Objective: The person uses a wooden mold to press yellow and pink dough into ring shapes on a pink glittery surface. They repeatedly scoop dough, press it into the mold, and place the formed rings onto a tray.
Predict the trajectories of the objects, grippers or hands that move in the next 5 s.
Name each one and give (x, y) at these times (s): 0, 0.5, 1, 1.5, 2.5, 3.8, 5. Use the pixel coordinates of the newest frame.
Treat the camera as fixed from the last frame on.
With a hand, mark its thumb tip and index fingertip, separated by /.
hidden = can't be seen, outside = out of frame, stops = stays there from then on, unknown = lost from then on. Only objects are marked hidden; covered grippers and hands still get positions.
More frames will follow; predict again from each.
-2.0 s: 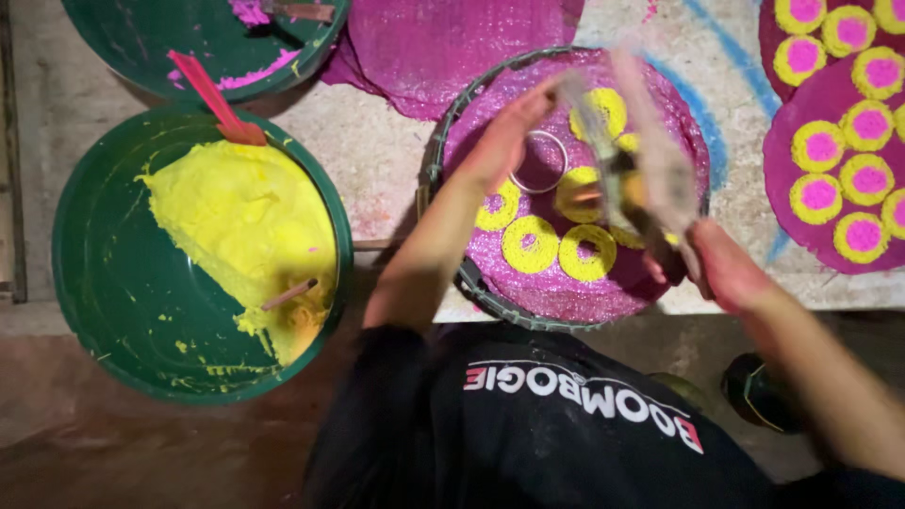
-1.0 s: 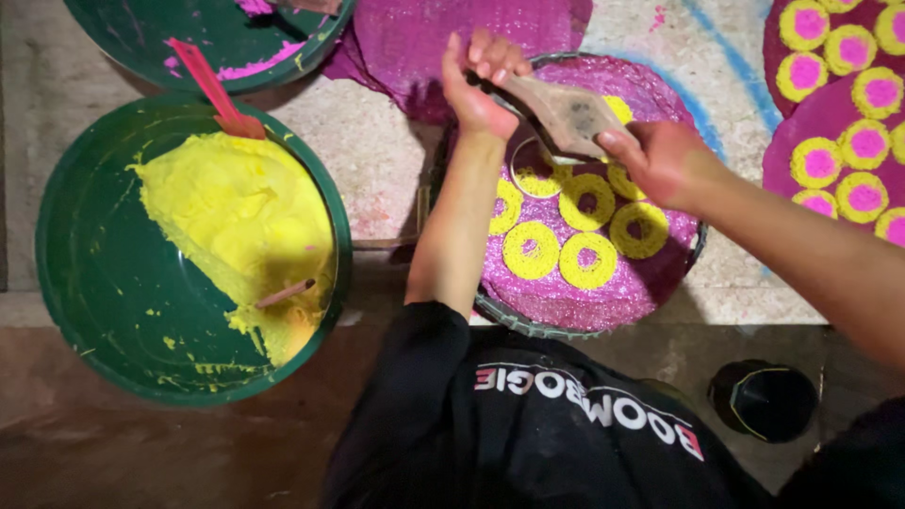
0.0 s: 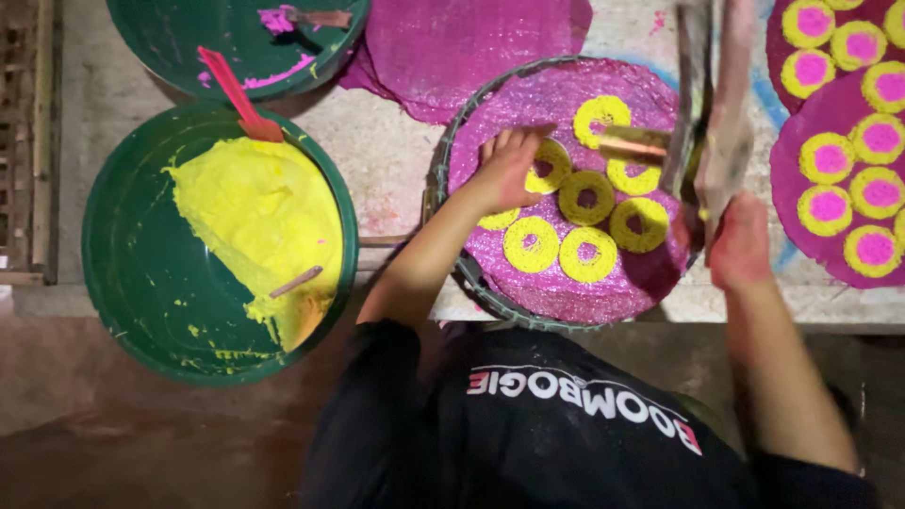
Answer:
wooden dough press with brass nozzle (yellow dough): (704, 134) (755, 191) (759, 203) (764, 205) (744, 205) (238, 485) (73, 382)
thin white ring mold: (543, 165) (547, 168) (546, 165) (551, 165) (532, 107) hidden hidden
wooden spatula with yellow dough: (294, 283) (294, 283) (294, 283) (294, 283) (294, 283) (294, 283) (325, 278)
left hand: (541, 202)/(542, 128) (552, 186)/(561, 128) (561, 169)/(559, 168) (538, 165)/(555, 160) (529, 135)/(520, 59) (194, 493)/(245, 449) (108, 361)/(29, 375)
right hand: (755, 199)/(691, 210) (781, 254)/(710, 246) (788, 266)/(715, 248) (784, 272)/(712, 252) (769, 260)/(708, 258) (362, 400)/(336, 357) (351, 270)/(303, 289)

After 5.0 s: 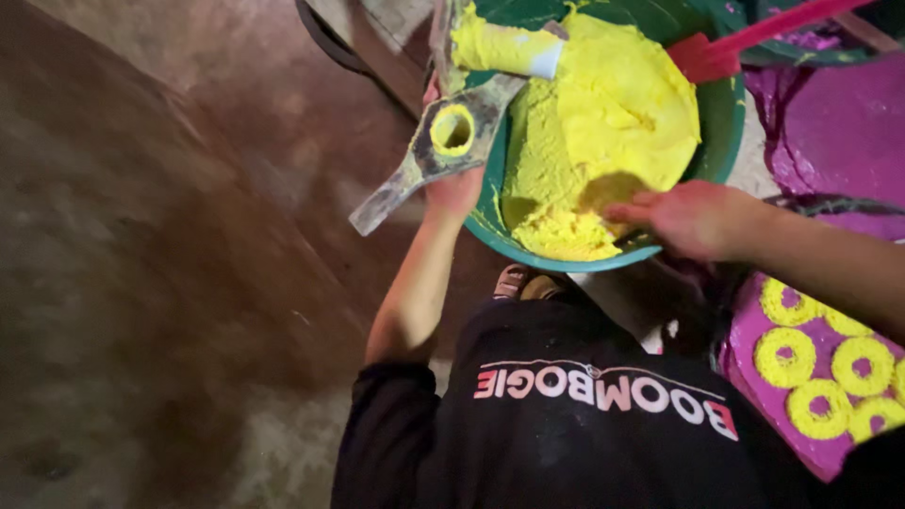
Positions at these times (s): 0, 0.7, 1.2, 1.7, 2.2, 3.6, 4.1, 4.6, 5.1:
wooden dough press with brass nozzle (yellow dough): (460, 120) (581, 184) (565, 186) (559, 184) (525, 132) (732, 274) (797, 369) outside outside
round woven tray with pink glittery liner: (827, 346) (827, 346) (827, 346) (827, 346) (827, 346) (827, 346) (827, 346) (771, 326) (801, 337)
wooden spatula with yellow dough: (601, 216) (622, 189) (623, 196) (614, 194) (566, 118) hidden (509, 195) stops
left hand: (487, 129)/(452, 89) (601, 218)/(592, 147) (562, 199)/(572, 140) (554, 193)/(570, 132) (547, 141)/(516, 85) (680, 298)/(693, 251) (741, 377)/(807, 365) (808, 188)/(798, 194) (681, 274)/(684, 242)
right hand: (662, 234)/(605, 210) (684, 223)/(649, 198) (722, 237)/(708, 209) (713, 241)/(694, 201) (645, 195)/(629, 137) (879, 319)/outside (796, 416)/outside (820, 494)/(852, 459) (895, 500)/outside

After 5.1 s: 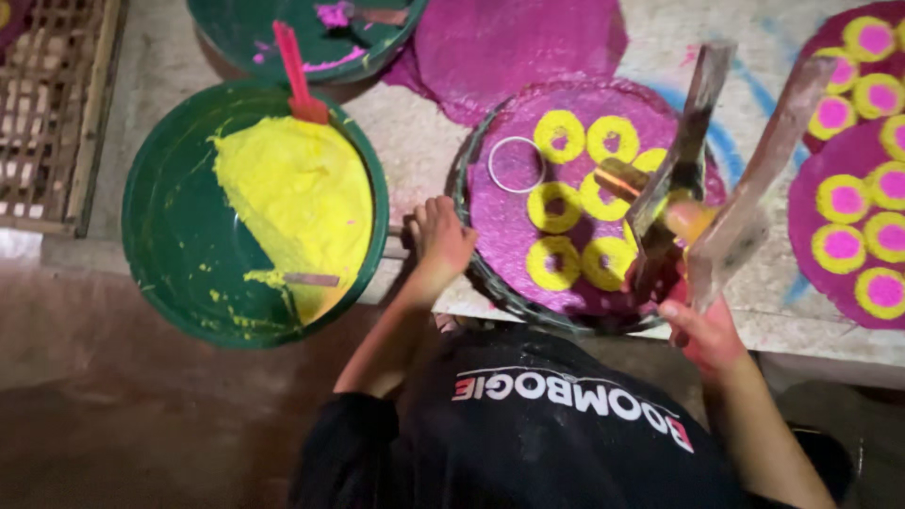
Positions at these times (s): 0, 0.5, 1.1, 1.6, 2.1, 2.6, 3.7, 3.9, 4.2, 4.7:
wooden dough press with brass nozzle (yellow dough): (693, 219) (531, 225) (519, 112) (513, 111) (495, 93) (671, 148) (588, 210) (509, 211) (467, 194) (477, 183)
thin white ring mold: (516, 164) (516, 164) (516, 164) (516, 164) (516, 164) (503, 168) (492, 233) stops
left hand: (467, 230)/(449, 205) (415, 143)/(475, 125) (433, 45)/(442, 34) (425, 69)/(447, 67) (425, 28)/(440, 37) (522, 189)/(507, 109) (467, 169)/(488, 142) (410, 136)/(453, 143) (375, 145)/(406, 158) (398, 131)/(425, 150)
right hand: (664, 313)/(654, 253) (619, 261)/(553, 298) (607, 139)/(606, 199) (584, 149)/(605, 200) (563, 139)/(567, 169) (755, 187)/(684, 210) (659, 239)/(621, 278) (602, 219)/(599, 276) (543, 210)/(568, 230) (548, 199)/(572, 206)

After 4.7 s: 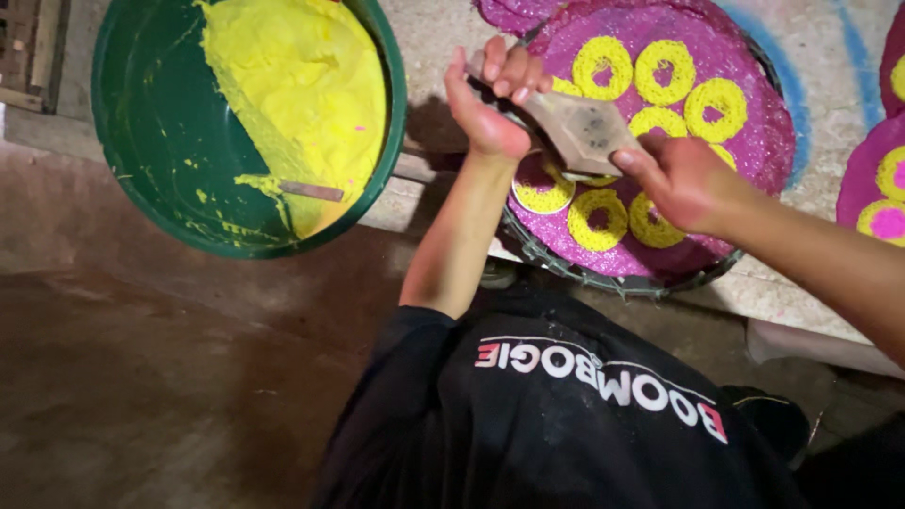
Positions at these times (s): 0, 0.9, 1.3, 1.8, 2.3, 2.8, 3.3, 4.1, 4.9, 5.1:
wooden dough press with brass nozzle (yellow dough): (580, 134) (790, 121) (763, 75) outside outside stops
wooden dough press with brass nozzle (pink dough): (424, 167) (424, 167) (424, 167) (424, 167) (425, 215) (453, 204) (473, 291) (743, 61) outside outside
thin white ring mold: (543, 184) (546, 193) (565, 203) (452, 248) (419, 239) (421, 235) (422, 163) stops
left hand: (460, 49)/(490, 79) (558, 236)/(532, 152) (578, 235)/(554, 164) (465, 277)/(436, 209) (443, 263)/(408, 209) (438, 250)/(394, 208) (433, 225)/(409, 184) (604, 87)/(631, 14) outside outside
right hand: (623, 155)/(637, 163) (851, 154)/(763, 178) (824, 114)/(734, 131) outside (445, 205)/(446, 156) (443, 222)/(443, 177) (452, 292)/(421, 248) (736, 112)/(659, 165) (634, 82)/(635, 126) (635, 71)/(636, 109)

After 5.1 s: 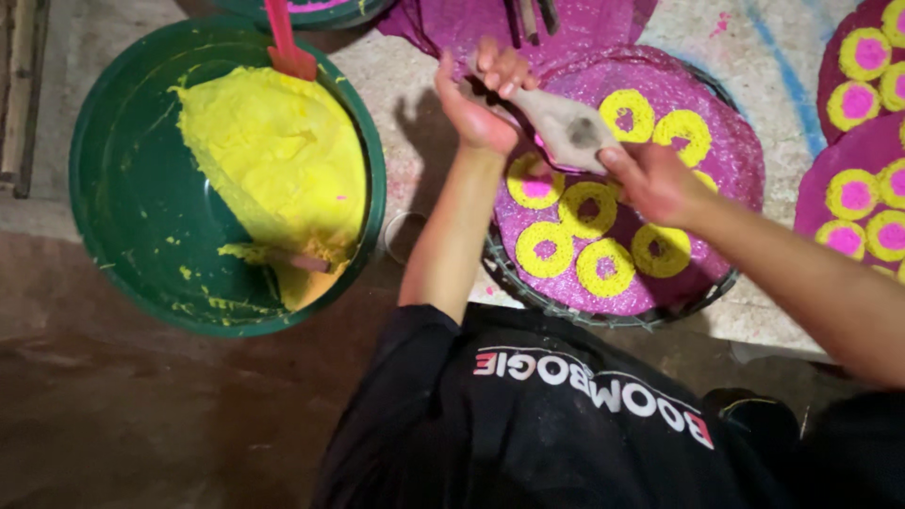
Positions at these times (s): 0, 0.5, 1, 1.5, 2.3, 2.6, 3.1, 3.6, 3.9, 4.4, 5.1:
wooden dough press with brass nozzle (pink dough): (568, 133) (621, 103) (604, 108) (650, 171) (611, 205) (598, 211) (594, 212) (520, 338) outside outside outside
wooden spatula with pink dough: hidden hidden hidden hidden hidden hidden hidden hidden (354, 14) (354, 14) (325, 8)
left hand: (443, 48)/(480, 70) (508, 11)/(530, 29) (502, 12)/(523, 33) (544, 77)/(559, 99) (498, 122)/(515, 142) (490, 130)/(504, 147) (498, 167)/(541, 192) (564, 316)/(583, 298) (515, 451)/(517, 455) outside/(347, 476) (162, 25)/(154, 8)
right hand: (606, 154)/(611, 181) (649, 130)/(650, 144) (630, 135)/(627, 157) (670, 196)/(674, 200) (640, 219)/(642, 230) (624, 223)/(626, 228) (630, 227)/(621, 232) (628, 342)/(639, 266) (580, 476)/(571, 355) (482, 437)/(498, 380) (358, 25)/outside

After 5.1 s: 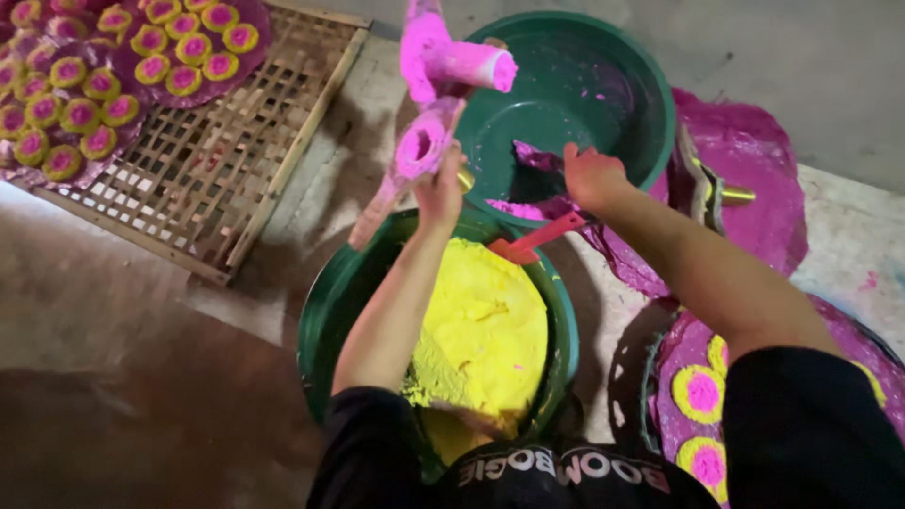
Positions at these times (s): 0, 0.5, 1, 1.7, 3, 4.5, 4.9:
wooden dough press with brass nozzle (pink dough): (428, 120) (459, 107) (462, 112) (483, 250) (369, 288) (424, 325) (441, 349)
wooden spatula with pink dough: (544, 158) (596, 178) (570, 189) (566, 220) (472, 320) (491, 350) (475, 364)
left hand: (454, 148)/(452, 137) (482, 131)/(476, 120) (485, 128)/(478, 119) (488, 265)/(476, 214) (397, 300)/(391, 283) (447, 342)/(447, 313) (464, 355)/(439, 306)
right hand: (571, 177)/(578, 149) (630, 198)/(622, 193) (587, 214)/(564, 193) (648, 235)/(593, 214) (556, 375)/(511, 339) (597, 404)/(555, 367) (526, 390)/(495, 362)

